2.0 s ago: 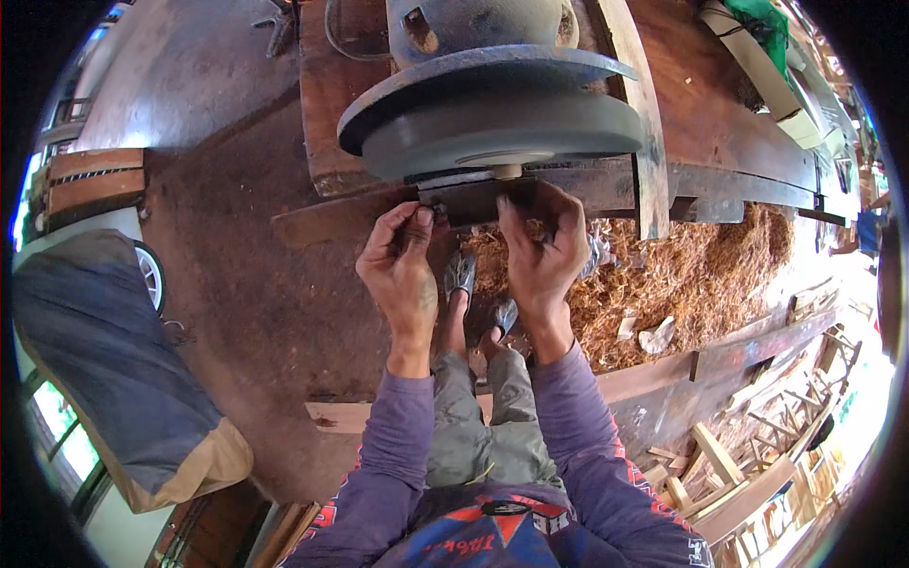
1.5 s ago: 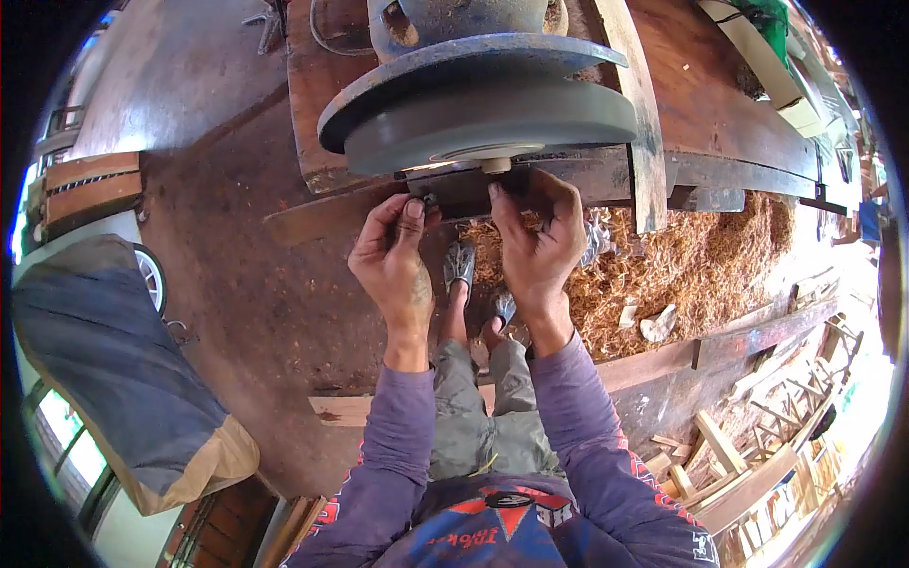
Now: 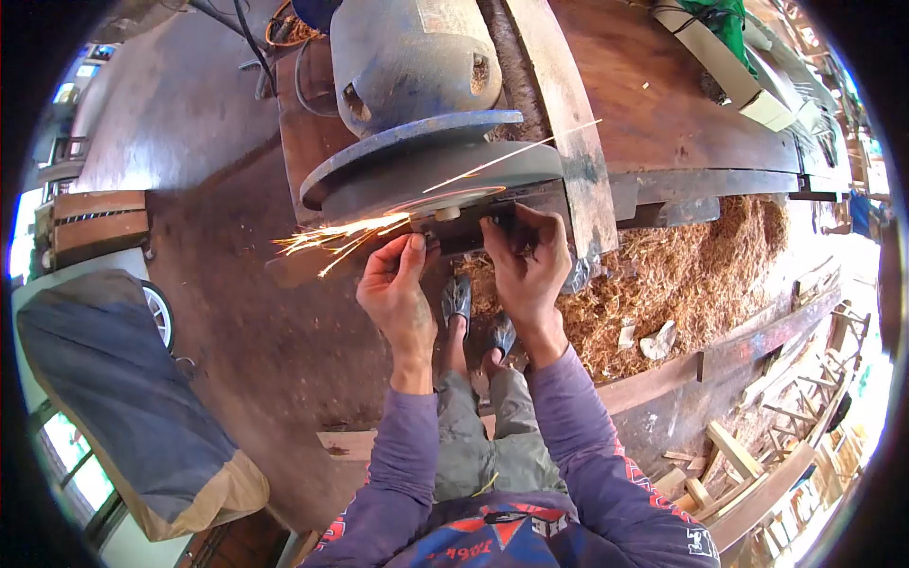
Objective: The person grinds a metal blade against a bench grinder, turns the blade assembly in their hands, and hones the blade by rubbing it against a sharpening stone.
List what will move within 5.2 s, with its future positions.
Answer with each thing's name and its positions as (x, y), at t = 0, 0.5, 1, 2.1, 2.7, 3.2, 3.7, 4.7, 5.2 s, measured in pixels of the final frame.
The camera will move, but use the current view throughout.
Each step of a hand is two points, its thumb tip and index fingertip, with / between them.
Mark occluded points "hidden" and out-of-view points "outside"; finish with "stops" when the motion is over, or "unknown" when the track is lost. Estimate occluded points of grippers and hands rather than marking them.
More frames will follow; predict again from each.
planer blade assembly in dark metal holder: (463, 227) (476, 226) (500, 221) (696, 495) (692, 493) (662, 491) (720, 452) (727, 468) (798, 451)
left hand: (412, 238)/(411, 238) (427, 236)/(423, 236) (451, 231)/(446, 231) outside/(666, 555) unknown
right hand: (487, 227)/(518, 208) (501, 224)/(523, 207) (527, 221)/(546, 203) (713, 495)/(717, 472) (688, 500)/(689, 466) (668, 490)/(667, 467) (724, 454)/(729, 438) (728, 470)/(736, 459) (799, 453)/(802, 446)

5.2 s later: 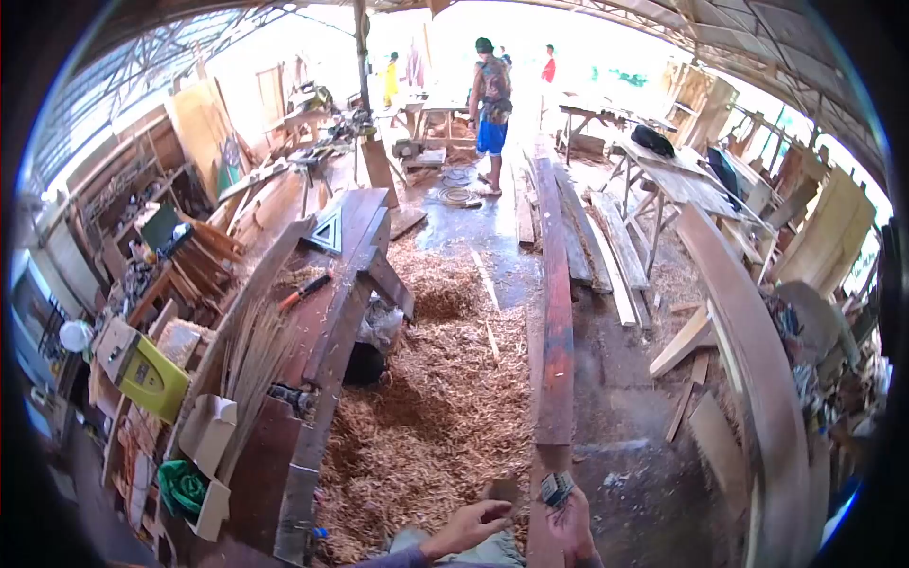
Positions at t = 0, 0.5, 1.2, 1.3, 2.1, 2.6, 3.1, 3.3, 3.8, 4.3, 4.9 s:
planer blade assembly in dark metal holder: (555, 490) (497, 306) (495, 176) (494, 160) (444, 118) (425, 105) (411, 101) (414, 100) (420, 93) (427, 96) (409, 91)
left hand: (508, 519)/(508, 503) (501, 322)/(491, 309) (483, 173)/(478, 166) (488, 164)/(482, 158) (447, 118)/(442, 117) (428, 107)/(422, 107) (413, 101)/(409, 101) (414, 99)/(410, 98) (421, 94)/(418, 93) (426, 98)/(423, 96) (409, 90)/(406, 90)
right hand: (565, 483)/(551, 481) (508, 307)/(498, 305) (499, 172)/(496, 172) (498, 163)/(497, 162) (449, 117)/(448, 117) (429, 102)/(428, 103) (416, 101)/(415, 102) (418, 100)/(418, 101) (425, 93)/(424, 93) (430, 95)/(431, 96) (412, 91)/(413, 91)

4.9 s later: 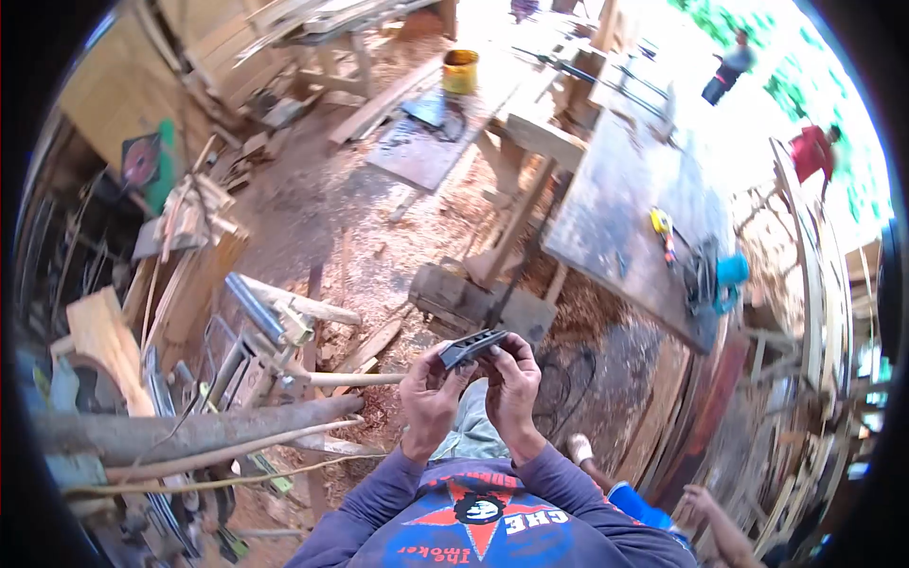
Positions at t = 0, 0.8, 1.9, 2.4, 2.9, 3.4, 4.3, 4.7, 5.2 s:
planer blade assembly in dark metal holder: (473, 348) (496, 260) (426, 102) hidden hidden hidden hidden hidden hidden
left hand: (466, 366)/(450, 341) (489, 261)/(479, 250) (341, 178)/(340, 174) (306, 216)/(305, 218) unknown
right hand: (500, 348)/(503, 336) (525, 285)/(514, 270) (436, 108)/(439, 98) (467, 78)/(471, 80) unknown

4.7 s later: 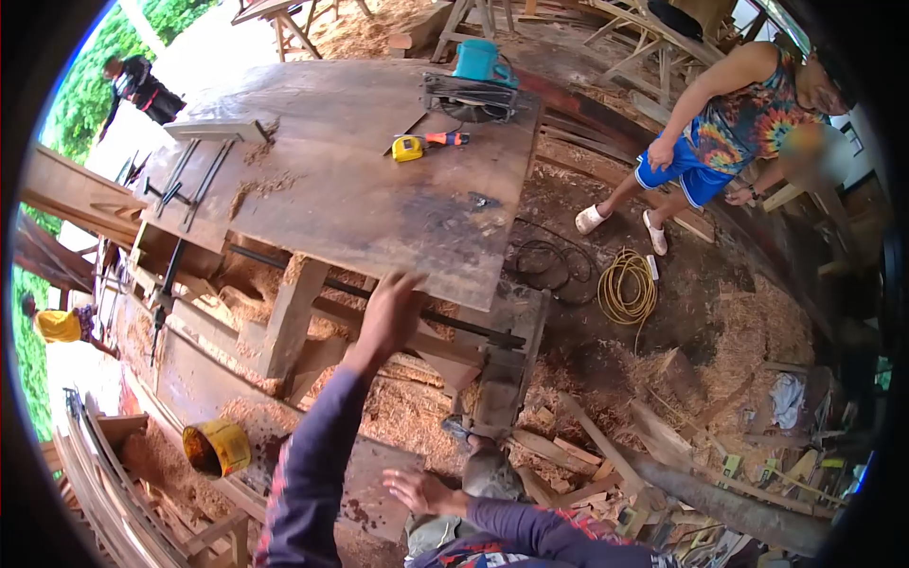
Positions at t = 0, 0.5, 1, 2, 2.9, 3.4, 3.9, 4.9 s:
small metal wrench and parts: (483, 200) (483, 200) (485, 204) (430, 194) (358, 247) (342, 364) (349, 379) (344, 438)
small metal bolts: hidden hidden hidden hidden (421, 195) (428, 195) (436, 196) (452, 199)
left hand: (420, 296)/(424, 279) (477, 210)/(486, 189) (481, 209)/(485, 198) (421, 205)/(421, 196) (355, 247)/(361, 244) (337, 366)/(342, 363) (343, 385)/(350, 378) (338, 440)/(342, 434)
right hand: (393, 491)/(388, 482) (445, 482)/(443, 477) (467, 458)/(465, 455) (466, 498)/(473, 491) (421, 196)/(421, 182) (421, 184)/(419, 181) (440, 170)/(441, 179) (453, 177)/(450, 184)

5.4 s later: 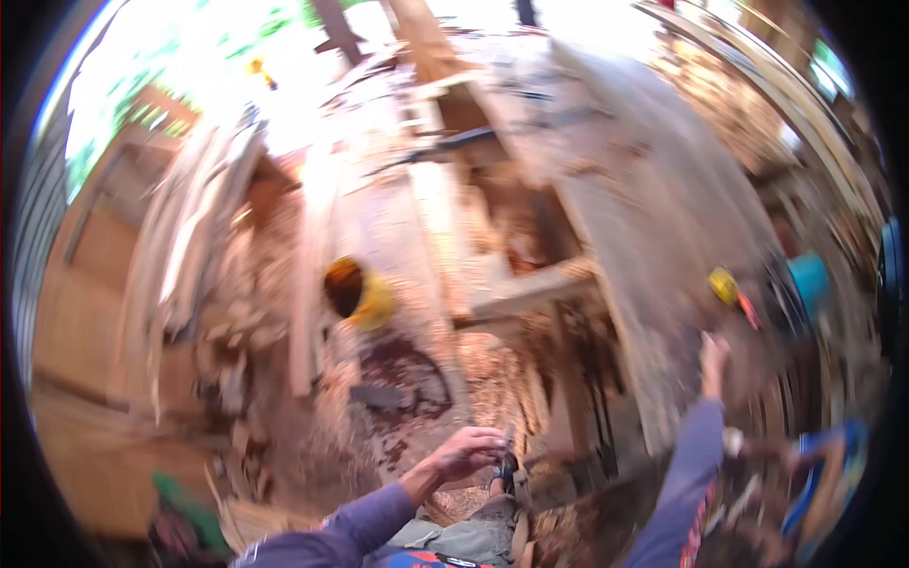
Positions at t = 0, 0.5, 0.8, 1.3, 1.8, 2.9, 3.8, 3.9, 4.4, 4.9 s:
small metal wrench and parts: (507, 446) (409, 450) (298, 442) (162, 374) (158, 290) (168, 291) (169, 291) (169, 291) (169, 291) hidden
small metal bolts: (685, 370) (643, 384) (453, 461) hidden hidden hidden hidden hidden hidden hidden
left hand: (499, 441)/(506, 440) (397, 457)/(406, 453) (283, 444)/(291, 440) (157, 379)/(160, 375) (158, 297)/(158, 295) (161, 294)/(161, 291) (158, 297)/(160, 291) (157, 297)/(159, 293) (217, 364)/(222, 359) (253, 382)/(259, 373)
right hand: (704, 333)/(705, 336) (645, 380)/(640, 374) (449, 450)/(448, 443) (253, 420)/(257, 420) (210, 339)/(213, 341) (163, 288)/(164, 288) (170, 293)/(173, 288) (182, 307)/(186, 304) (249, 430)/(257, 433) (272, 472)/(276, 474)

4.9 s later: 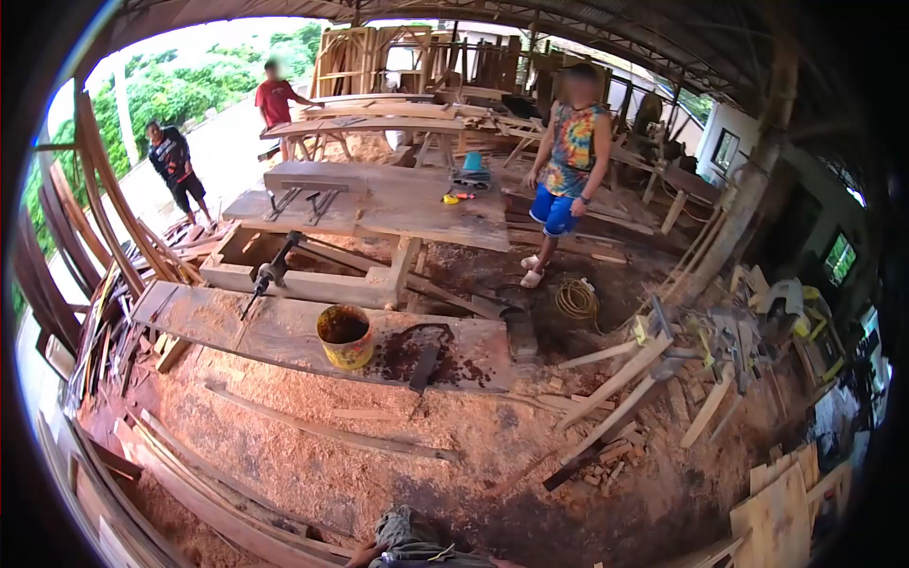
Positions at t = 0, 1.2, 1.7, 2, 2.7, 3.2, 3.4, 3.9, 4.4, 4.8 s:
planer blade assembly in dark metal holder: hidden hidden hidden hidden hidden (346, 323) (342, 309) (341, 281) (329, 268) (320, 262)
left hand: (364, 530)/(352, 527) (259, 485)/(251, 483) (327, 401)/(316, 399) (322, 387)/(313, 387) (279, 448)/(276, 449) (283, 372)/(283, 371) (308, 331)/(301, 322) (335, 293)/(324, 286) (329, 291)/(317, 276) (318, 286)/(307, 271)
right hand: (491, 550)/(493, 554) (464, 439)/(469, 443) (550, 449)/(557, 446) (483, 337)/(489, 333) (364, 358)/(364, 355) (345, 328)/(345, 320) (346, 308)/(346, 299) (349, 281)/(347, 273) (337, 263)/(327, 265) (328, 255)/(318, 259)

